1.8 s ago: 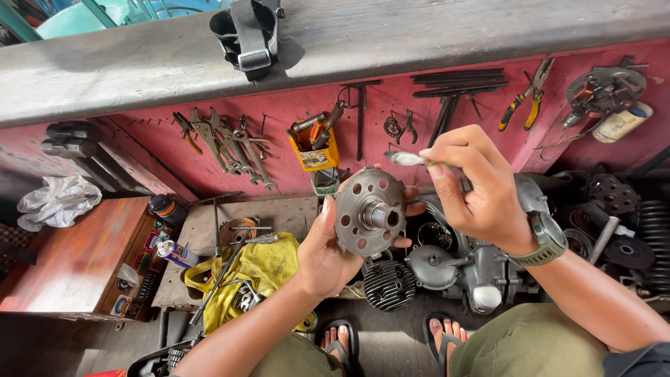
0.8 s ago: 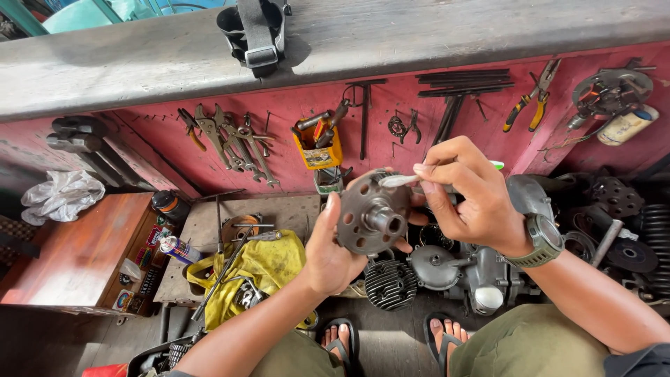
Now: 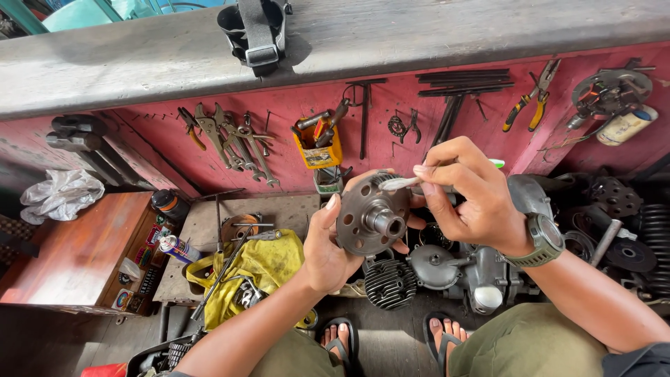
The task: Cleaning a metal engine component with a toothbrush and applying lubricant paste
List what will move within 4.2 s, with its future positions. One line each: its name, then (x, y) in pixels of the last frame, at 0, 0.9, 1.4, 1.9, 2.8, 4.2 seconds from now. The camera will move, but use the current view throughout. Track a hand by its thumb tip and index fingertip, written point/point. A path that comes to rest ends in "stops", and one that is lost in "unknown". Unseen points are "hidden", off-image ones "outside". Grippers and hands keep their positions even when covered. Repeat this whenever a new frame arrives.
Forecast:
left hand: (338, 198)/(387, 173) (337, 196)/(389, 171) (333, 197)/(388, 168) (336, 201)/(390, 174) (334, 201)/(391, 176) (320, 197)/(380, 172)

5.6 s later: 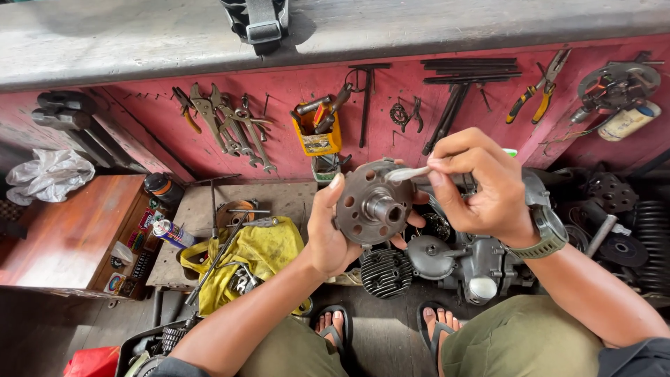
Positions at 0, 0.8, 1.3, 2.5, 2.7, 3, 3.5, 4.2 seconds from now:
left hand: (343, 176)/(406, 164) (340, 178)/(408, 180) (347, 185)/(405, 173) (345, 176)/(408, 180) (341, 178)/(404, 176) (343, 186)/(398, 170) (344, 191)/(395, 171) (346, 196)/(395, 171)
right hand: (439, 168)/(441, 168) (446, 160)/(449, 164) (438, 164)/(439, 169) (425, 167)/(425, 169) (424, 165)/(419, 166) (425, 162)/(412, 162) stops

